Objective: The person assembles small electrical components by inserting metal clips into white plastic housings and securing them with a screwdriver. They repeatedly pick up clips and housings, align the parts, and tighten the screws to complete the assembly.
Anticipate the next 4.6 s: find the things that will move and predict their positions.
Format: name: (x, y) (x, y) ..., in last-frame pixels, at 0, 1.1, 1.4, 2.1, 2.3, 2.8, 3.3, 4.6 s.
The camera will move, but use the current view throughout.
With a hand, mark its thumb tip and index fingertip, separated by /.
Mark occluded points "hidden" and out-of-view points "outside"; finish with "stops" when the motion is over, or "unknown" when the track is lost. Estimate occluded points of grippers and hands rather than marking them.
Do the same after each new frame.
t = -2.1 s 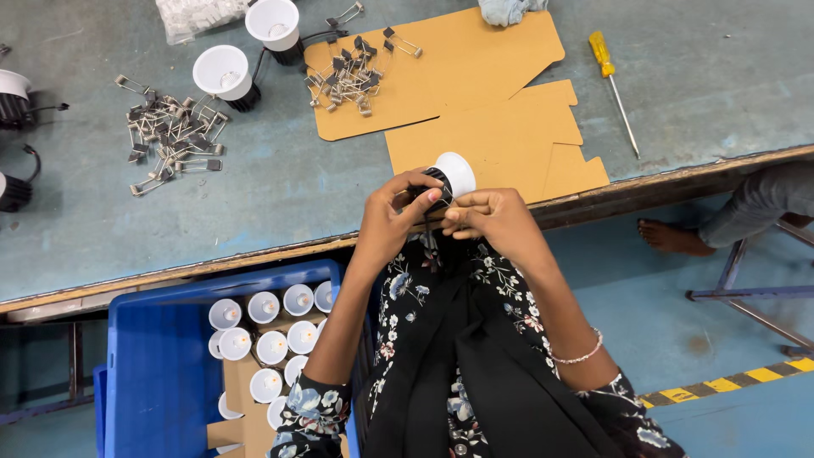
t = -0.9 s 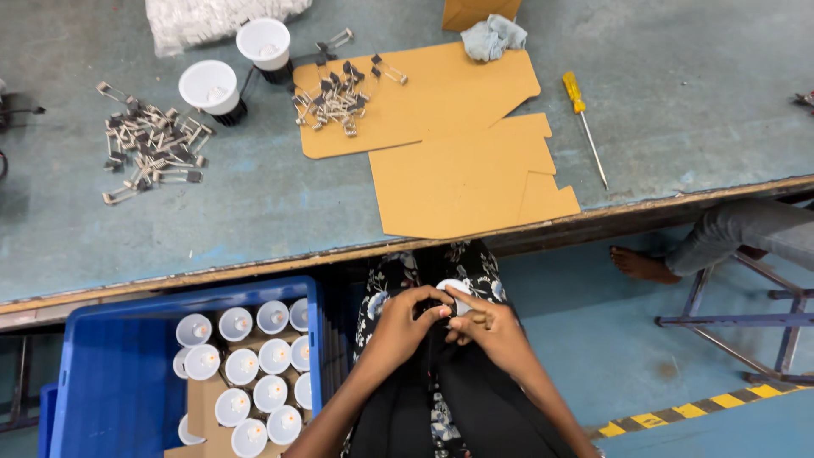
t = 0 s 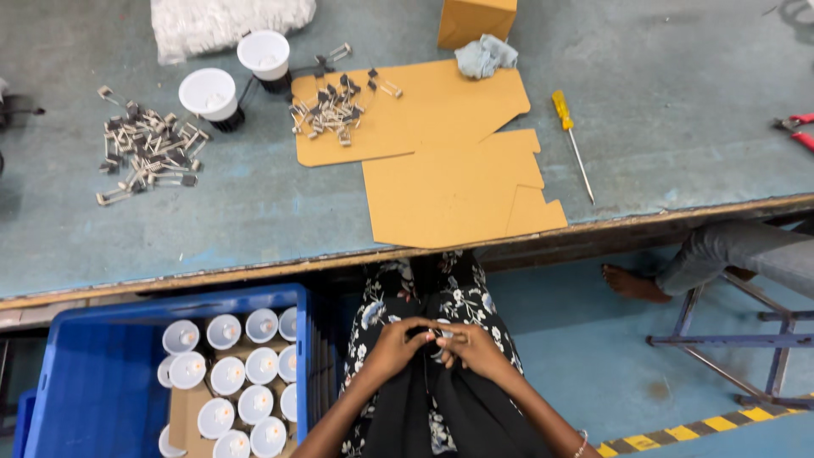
white and black light housing with wire: (435, 338) (440, 352) (437, 354) (438, 355) (438, 358) stops
metal spring clip: (444, 335) (435, 338) (429, 340) (429, 340) (427, 342) (427, 343) (428, 344) (424, 350)
left hand: (433, 335)/(436, 326) (427, 350)/(429, 341) (424, 351)/(427, 342) (424, 352)/(422, 343) (424, 352)/(422, 344) (422, 355)/(420, 343) (424, 355)/(422, 347) (423, 358)/(422, 353)
right hand: (439, 341)/(433, 326) (440, 350)/(438, 338) (433, 348)/(431, 337) (435, 348)/(434, 343) (432, 349)/(429, 343) (430, 350)/(430, 345) (432, 350)/(434, 345) (431, 352)/(426, 348)

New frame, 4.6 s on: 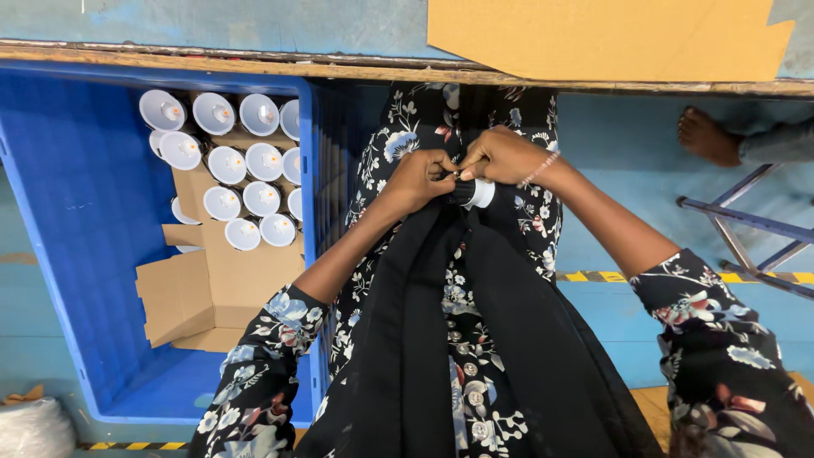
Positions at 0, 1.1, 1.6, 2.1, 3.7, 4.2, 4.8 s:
white and black light housing with wire: (472, 192) (477, 186) (466, 186) (514, 201) outside outside outside
metal spring clip: (458, 173) (466, 170) (473, 179) hidden outside outside outside
left hand: (454, 182)/(455, 176) (458, 177)/(463, 167) (462, 202)/(471, 158) (511, 183)/(532, 146) unknown
right hand: (466, 178)/(460, 170) (476, 176)/(469, 167) (474, 192)/(484, 181) (530, 208)/(547, 201) outside/(635, 19) (599, 10)/(619, 19) (593, 8)/(612, 18)

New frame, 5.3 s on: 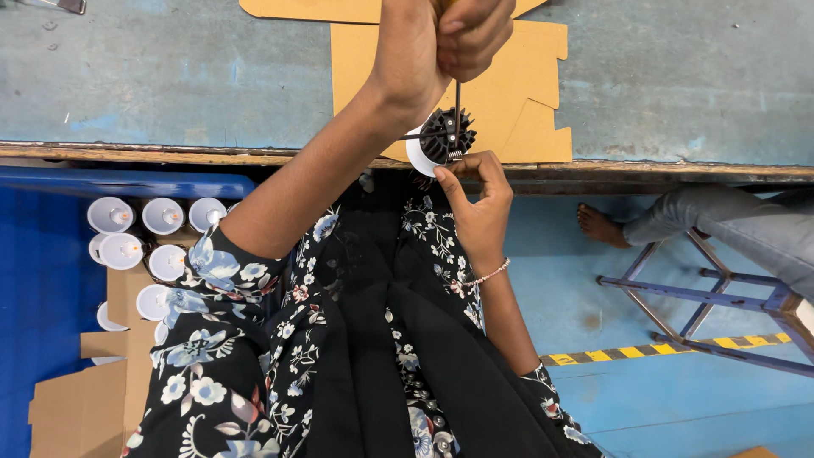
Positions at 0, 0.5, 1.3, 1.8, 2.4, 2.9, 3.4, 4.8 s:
white and black light housing with wire: (441, 140) (439, 141) (439, 147) (438, 140) (431, 145) (432, 151) (436, 152) (448, 158)
yellow-handled screwdriver: (458, 70) (452, 61) (440, 61) (449, 60) (439, 54) (436, 60) (429, 53) (421, 53)
left hand: outside/(430, 36) outside/(420, 22) outside/(396, 16) outside/(414, 21) outside/(410, 12) outside/(415, 19) outside/(396, 6) outside/(408, 50)
right hand: (437, 168)/(453, 173) (459, 160)/(457, 174) (472, 155)/(462, 172) (467, 155)/(458, 170) (462, 159)/(454, 174) (461, 158)/(454, 174) (463, 167)/(466, 167) (464, 168)/(473, 148)

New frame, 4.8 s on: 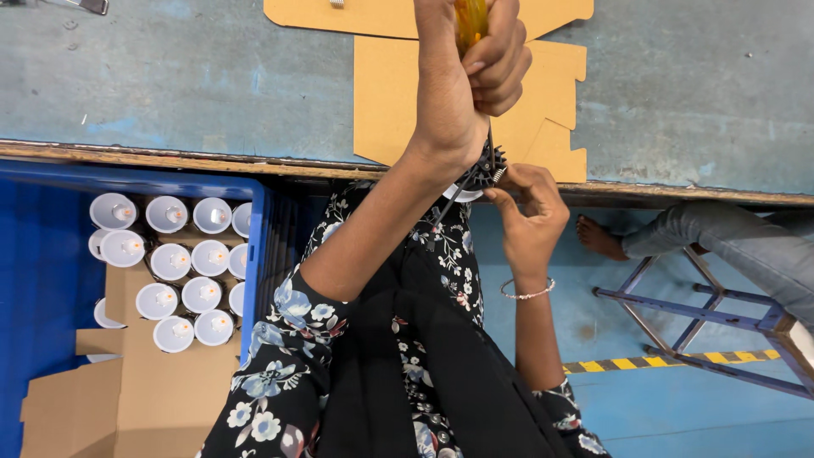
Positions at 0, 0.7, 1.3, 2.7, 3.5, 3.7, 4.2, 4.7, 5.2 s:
white and black light housing with wire: (477, 176) (481, 168) (490, 181) (490, 79) (490, 75) (490, 76) (475, 77) (460, 54) (460, 54)
yellow-handled screwdriver: (482, 83) (500, 99) (519, 99) outside (19, 84) stops
metal spring clip: hidden hidden hidden hidden hidden hidden outside outside (391, 195)
left hand: outside/(464, 76) outside/(467, 68) outside/(477, 83) (17, 116)/(103, 116) outside outside outside outside (378, 189)/(380, 194)
right hand: (492, 187)/(504, 168) (493, 186)/(508, 160) (502, 193)/(516, 178) (471, 94)/(504, 24) (467, 93)/(506, 25) (467, 94)/(501, 29) (457, 92)/(491, 33) (535, 133)/(543, 122) (416, 192)/(406, 177)

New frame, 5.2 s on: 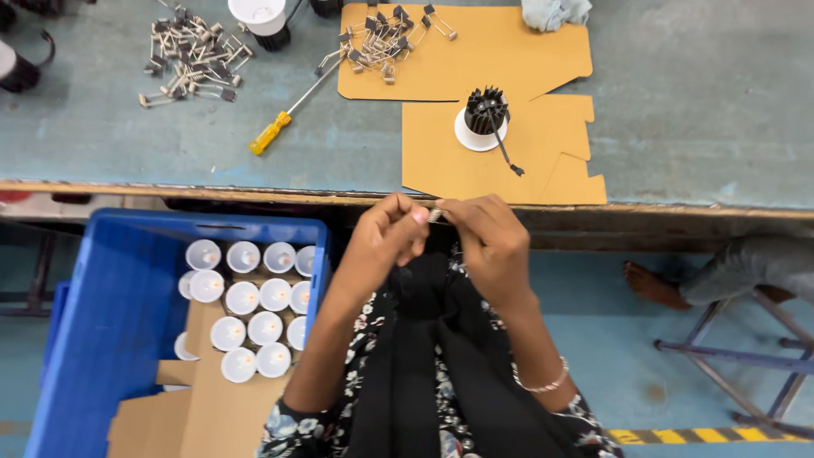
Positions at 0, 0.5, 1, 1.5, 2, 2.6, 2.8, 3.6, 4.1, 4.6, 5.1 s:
white and black light housing with wire: (483, 118) (483, 118) (483, 118) (482, 121) (479, 141) (446, 275) (438, 289) (427, 298) (428, 301) (429, 298) (423, 291)
metal spring clip: (434, 215) (453, 223) (437, 219) (493, 223) (506, 228) (483, 300) (451, 307) (428, 315) (431, 317) (428, 306) (427, 307)
left hand: (423, 211)/(425, 217) (442, 232)/(444, 220) (436, 205)/(437, 201) (478, 135)/(514, 72) (489, 128)/(529, 104) (441, 294)/(443, 263) (430, 301)/(434, 277) (418, 288)/(426, 289) (420, 305)/(425, 300) (421, 310)/(426, 301) (423, 308)/(424, 292)
right hand: (454, 212)/(445, 198) (456, 224)/(461, 220) (437, 239)/(436, 220) (503, 229)/(482, 225) (516, 236)/(499, 235) (491, 302)/(477, 308) (459, 307)/(447, 314) (432, 316)/(421, 323) (432, 323)/(430, 329) (429, 310)/(439, 317) (432, 315)/(433, 318)

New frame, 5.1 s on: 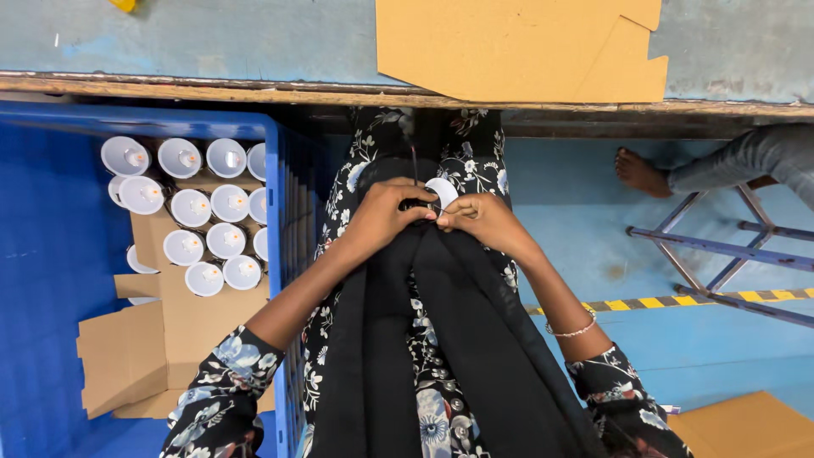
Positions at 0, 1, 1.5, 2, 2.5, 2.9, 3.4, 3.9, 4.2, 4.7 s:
metal spring clip: (435, 211) (430, 202) (430, 197) stops
left hand: (432, 216)/(433, 195) (420, 212)/(423, 201) (421, 210)/(421, 196) (424, 208)/(422, 193) (424, 207)/(421, 191) (427, 208)/(421, 193) (427, 206)/(423, 191) (427, 206)/(422, 192) (425, 204)/(424, 194) (425, 198)/(429, 193)
right hand: (441, 220)/(440, 221) (432, 216)/(426, 190) (433, 212)/(429, 195) (432, 205)/(423, 187) (432, 201)/(424, 187) stops

